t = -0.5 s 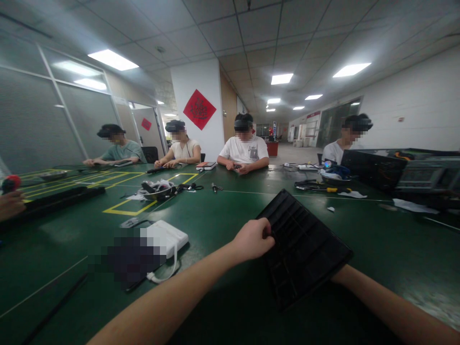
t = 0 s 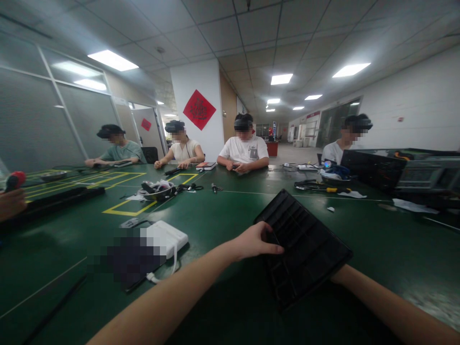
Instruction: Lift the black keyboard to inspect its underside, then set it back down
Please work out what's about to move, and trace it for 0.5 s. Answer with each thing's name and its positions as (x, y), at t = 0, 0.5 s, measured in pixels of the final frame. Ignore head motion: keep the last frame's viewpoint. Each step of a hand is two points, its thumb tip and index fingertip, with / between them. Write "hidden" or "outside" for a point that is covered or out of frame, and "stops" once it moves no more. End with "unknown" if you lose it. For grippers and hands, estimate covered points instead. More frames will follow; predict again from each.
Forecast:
black keyboard-like gridded tray: (302, 247) (279, 224)
left hand: (282, 253)/(272, 234) (265, 228)/(256, 222)

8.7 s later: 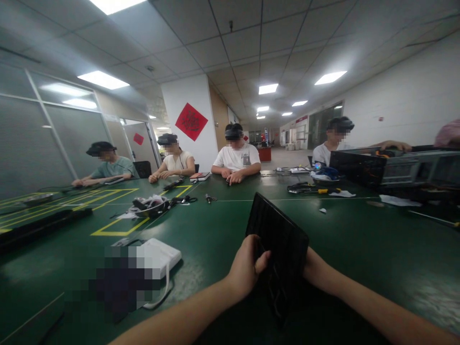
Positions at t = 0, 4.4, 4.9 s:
black keyboard-like gridded tray: (278, 254) (294, 261) (294, 260)
left hand: (269, 255)/(262, 243) (263, 255)/(265, 254) (259, 252)/(261, 247)

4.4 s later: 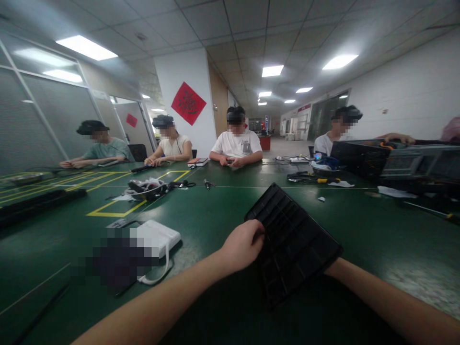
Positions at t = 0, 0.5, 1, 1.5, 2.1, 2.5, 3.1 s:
black keyboard-like gridded tray: (293, 243) (293, 243) (291, 243) (243, 203) (181, 202) (209, 207) (282, 220)
small black mouse-like device: hidden hidden hidden (303, 209) (333, 213) (332, 213) hidden
left hand: (262, 237)/(264, 237) (258, 235)/(260, 230) (272, 247)/(263, 227) (234, 210)/(227, 208) (182, 203)/(174, 207) unknown

